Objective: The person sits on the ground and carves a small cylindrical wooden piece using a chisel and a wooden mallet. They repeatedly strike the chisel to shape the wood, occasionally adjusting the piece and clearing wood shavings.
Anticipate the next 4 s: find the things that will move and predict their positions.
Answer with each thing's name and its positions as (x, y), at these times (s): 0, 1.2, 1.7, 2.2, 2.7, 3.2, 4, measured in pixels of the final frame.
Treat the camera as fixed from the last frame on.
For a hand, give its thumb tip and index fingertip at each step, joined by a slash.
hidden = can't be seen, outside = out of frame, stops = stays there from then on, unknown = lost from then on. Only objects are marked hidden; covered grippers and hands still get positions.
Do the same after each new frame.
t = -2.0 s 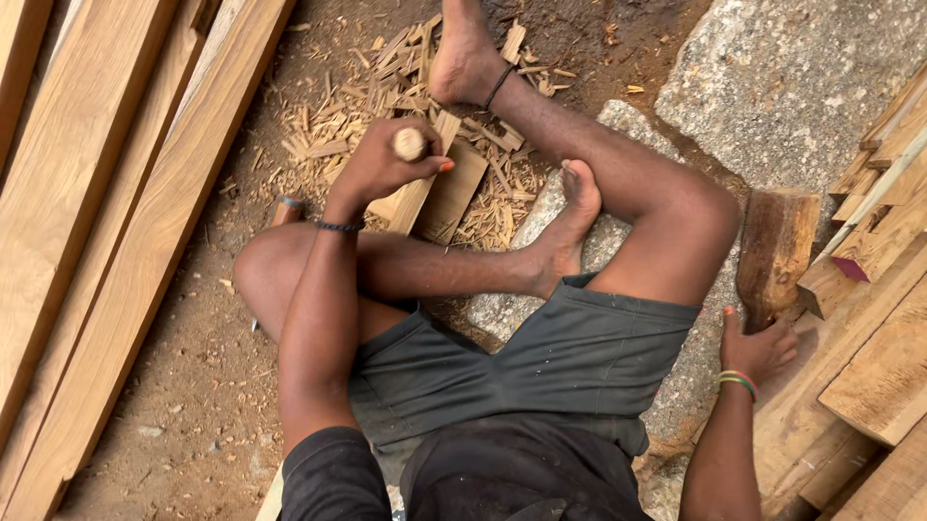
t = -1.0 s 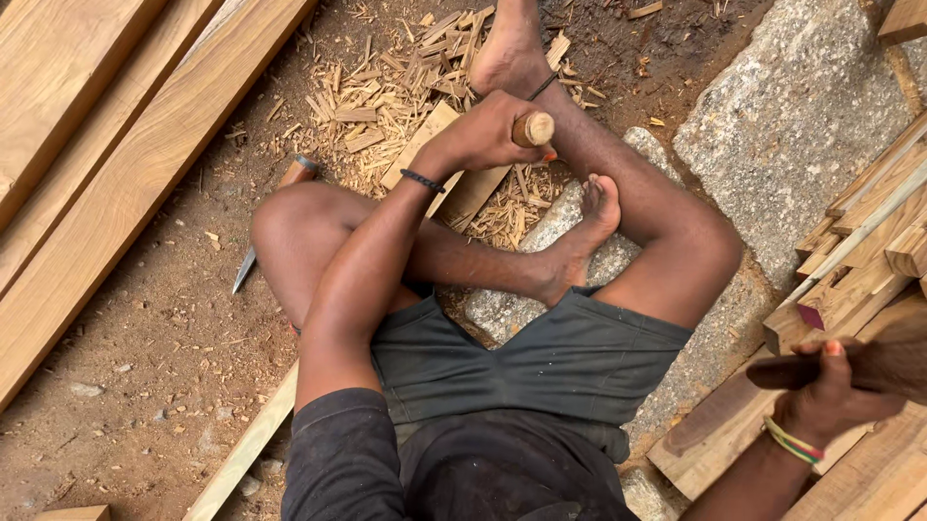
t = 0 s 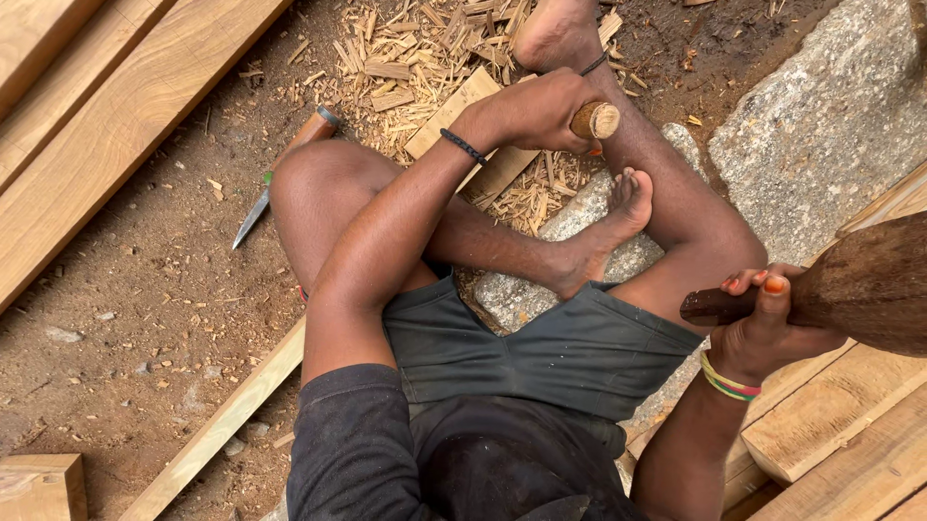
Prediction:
wide chisel with wooden handle: (589, 122) (591, 132) (577, 125) (568, 127) (552, 118) (532, 129) hidden
wooden mallet: (847, 289) (719, 169) (687, 133) (852, 288) (718, 138) (708, 138) (592, 185)
left hand: (592, 152)/(591, 125) (589, 159)/(590, 133) (578, 160)/(586, 135) (573, 161)/(577, 138) (570, 156)/(570, 133) (553, 157)/(546, 134) (511, 154)/(515, 126)
right hand: (779, 268)/(797, 272) (646, 251)/(695, 221) (652, 238)/(692, 220) (714, 256)/(763, 249) (645, 249)/(687, 227) (642, 235)/(696, 220) (615, 258)/(657, 246)

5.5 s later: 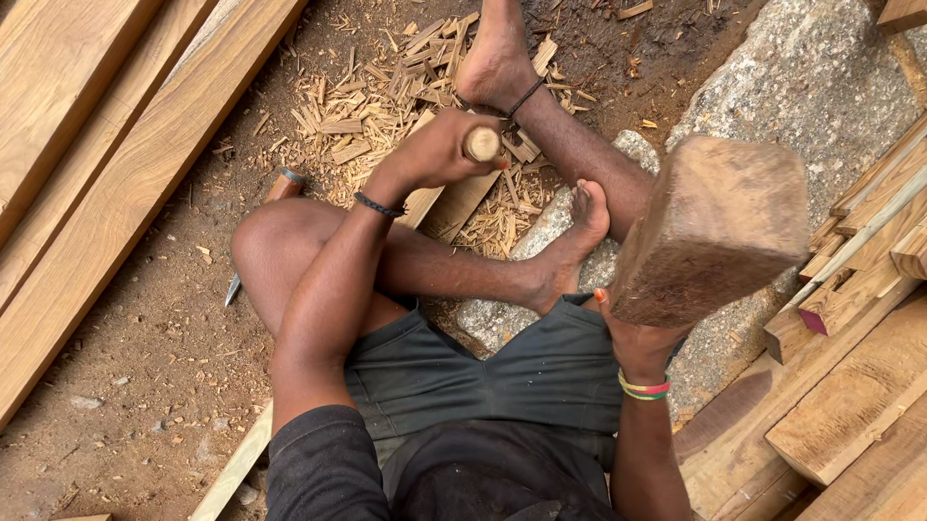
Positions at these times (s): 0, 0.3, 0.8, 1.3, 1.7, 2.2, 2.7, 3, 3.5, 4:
wide chisel with wooden handle: (479, 145) (502, 160) (495, 152) (481, 150) (469, 140) (457, 125) (474, 145) (468, 140) (456, 130) (442, 119)
wooden mallet: (698, 239) (748, 218) (631, 143) (604, 126) (568, 153) (676, 166) (731, 146) (535, 168) (542, 180) (671, 132)
left hand: (507, 171)/(488, 158) (513, 176)/(513, 149) (505, 173)/(504, 152) (491, 176)/(488, 155) (480, 167)/(484, 149) (488, 155)/(474, 143) (496, 172)/(484, 157) (483, 176)/(490, 125) (485, 181)/(490, 144) (481, 142)/(465, 131)
right hand: (596, 294)/(698, 278) (613, 251)/(693, 241) (591, 223)/(689, 190) (581, 218)/(661, 174) (583, 226)/(657, 176) (611, 240)/(677, 211) (624, 219)/(703, 203) (582, 218)/(620, 162) (575, 238)/(619, 183) (593, 211)/(646, 181)

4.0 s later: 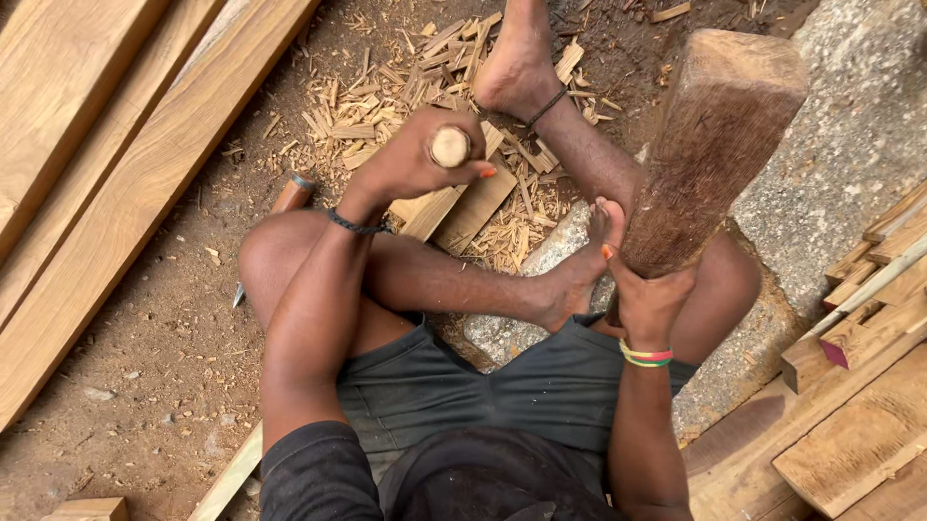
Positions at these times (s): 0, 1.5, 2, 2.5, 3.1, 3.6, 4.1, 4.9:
wide chisel with wooden handle: (449, 148) (428, 136) (476, 134) (373, 120) (447, 138) (470, 145) (471, 150) (453, 139)
wooden mallet: (695, 166) (611, 240) (599, 248) (600, 238) (563, 254) (556, 250) (550, 245) (573, 227)
left hand: (488, 173)/(473, 160) (477, 160)/(465, 145) (500, 156)/(499, 109) (416, 123)/(393, 108) (493, 141)/(474, 137) (513, 153)/(492, 153) (514, 162)/(494, 158) (487, 144)/(478, 150)
right hand: (605, 243)/(665, 215) (594, 307)/(655, 259) (599, 315)/(642, 268) (602, 307)/(632, 265) (582, 314)/(615, 265) (571, 308)/(606, 261) (564, 304)/(604, 256) (580, 300)/(618, 260)

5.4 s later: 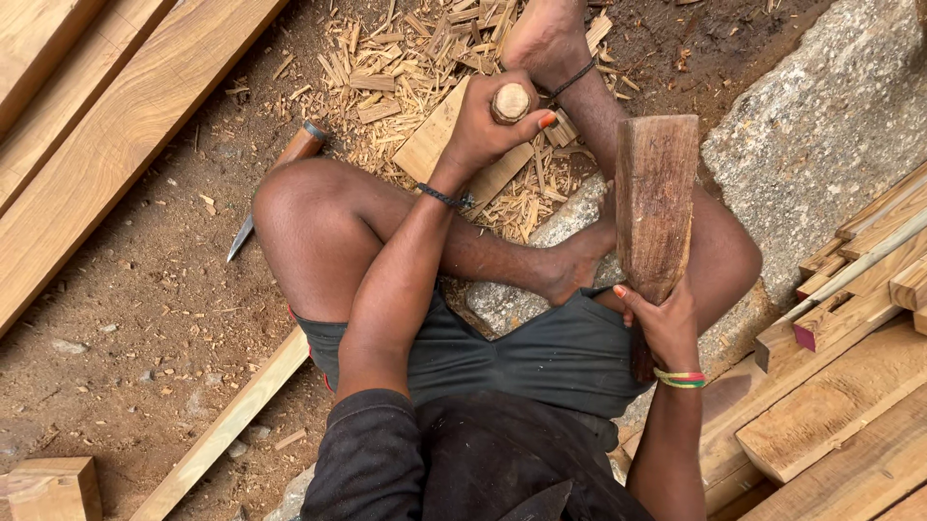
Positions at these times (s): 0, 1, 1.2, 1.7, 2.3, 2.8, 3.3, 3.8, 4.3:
wide chisel with wooden handle: (510, 103) (510, 100) (508, 98) (515, 103) hidden hidden (529, 83) (615, 182) (587, 171)
wooden mallet: (655, 217) (682, 213) (724, 182) (724, 126) (610, 135) (606, 144) (820, 186) (762, 195) (733, 166)
left hand: (550, 117)/(527, 118) (552, 110)/(530, 115) (549, 107)/(528, 113) (552, 109)/(535, 115) (568, 123)/(549, 84) (564, 145)/(558, 98) (572, 100)/(550, 80) (678, 197)/(658, 178) (649, 175)/(617, 179)
right hand: (619, 285)/(643, 269) (627, 279)/(649, 263) (645, 258)/(683, 236) (637, 228)/(682, 197) (661, 210)/(724, 145) (656, 193)/(714, 135) (767, 260)/(834, 239) (748, 281)/(773, 287) (823, 155)/(838, 152)

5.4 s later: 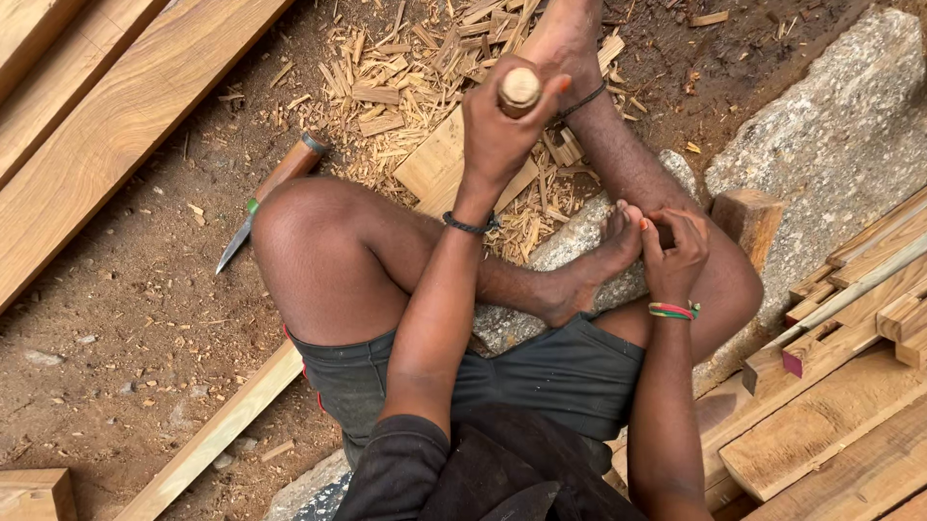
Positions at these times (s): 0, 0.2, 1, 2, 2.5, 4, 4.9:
wide chisel with wooden handle: (519, 91) (541, 112) (544, 129) (573, 141) (586, 186) (528, 158) (570, 171)
left hand: (561, 82)/(540, 84) (585, 112)/(555, 108) (587, 123)/(562, 122) (626, 142)/(615, 118) (655, 209)/(642, 203) (625, 157)/(606, 145) (639, 182)/(622, 166)
right hand: (648, 220)/(655, 217) (648, 220)/(656, 217) (711, 147)/(677, 97) (589, 56)/(566, 82) (568, 134)/(562, 141) (522, 106)/(555, 107) (524, 130)/(539, 136)

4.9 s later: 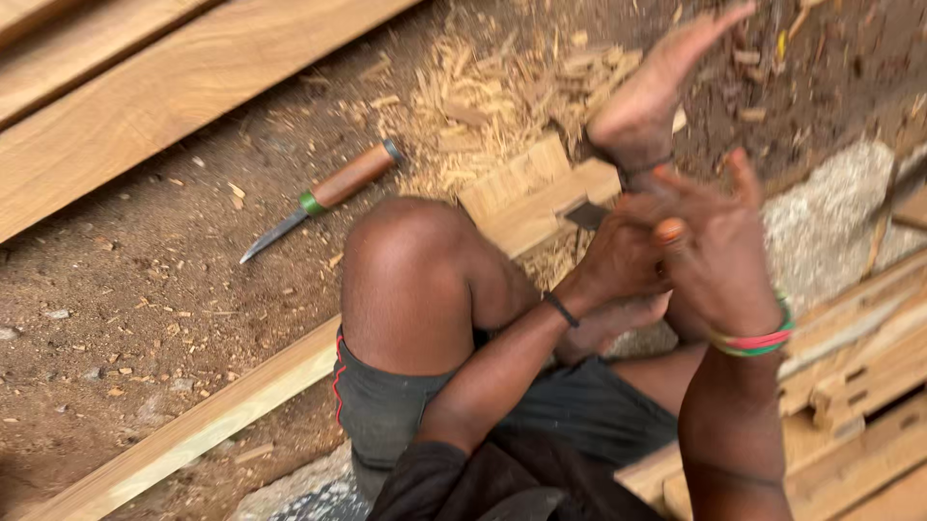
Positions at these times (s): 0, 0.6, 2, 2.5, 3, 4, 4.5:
wide chisel with wooden handle: (620, 236) (622, 240) (590, 221) (645, 262) (621, 239) (631, 245) (603, 244)
left hand: (684, 264)/(673, 246) (685, 271)/(675, 270) (649, 230)/(628, 211) (692, 304)/(681, 300) (671, 280)/(666, 287) (691, 251)/(680, 234) (667, 255)/(661, 239)
right hand: (656, 223)/(629, 213) (674, 252)/(654, 231) (589, 179)/(605, 193) (714, 315)/(675, 263) (738, 288)/(673, 234) (746, 220)/(691, 185) (710, 238)/(655, 218)

